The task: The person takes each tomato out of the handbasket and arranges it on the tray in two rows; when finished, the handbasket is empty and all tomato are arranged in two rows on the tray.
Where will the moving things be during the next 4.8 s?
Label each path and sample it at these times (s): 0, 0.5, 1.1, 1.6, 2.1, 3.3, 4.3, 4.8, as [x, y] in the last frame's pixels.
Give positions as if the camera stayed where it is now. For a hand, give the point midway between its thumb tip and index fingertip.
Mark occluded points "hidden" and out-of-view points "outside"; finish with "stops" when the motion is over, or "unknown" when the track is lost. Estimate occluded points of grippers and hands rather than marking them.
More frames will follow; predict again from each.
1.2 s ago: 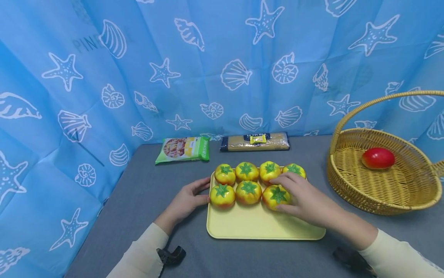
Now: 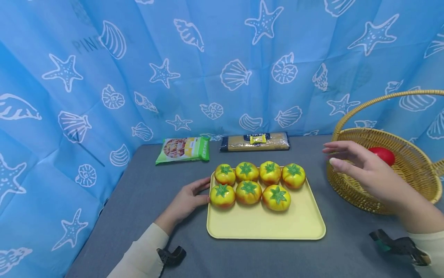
red and yellow tomato: [380, 157] [380, 157] [380, 157] [380, 157] [380, 157] [376, 155] [366, 140] [358, 144]
right hand: [332, 155] [363, 140] [384, 129] [392, 116] [394, 117] [373, 147] [365, 135] [354, 139]

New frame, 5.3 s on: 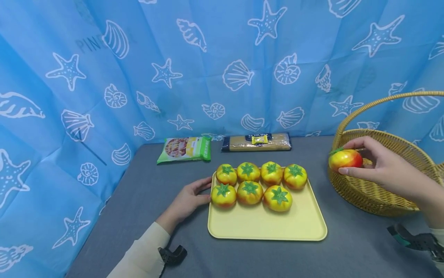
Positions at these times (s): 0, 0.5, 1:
red and yellow tomato: [345, 161] [320, 182] [307, 198]
right hand: [346, 159] [319, 180] [309, 199]

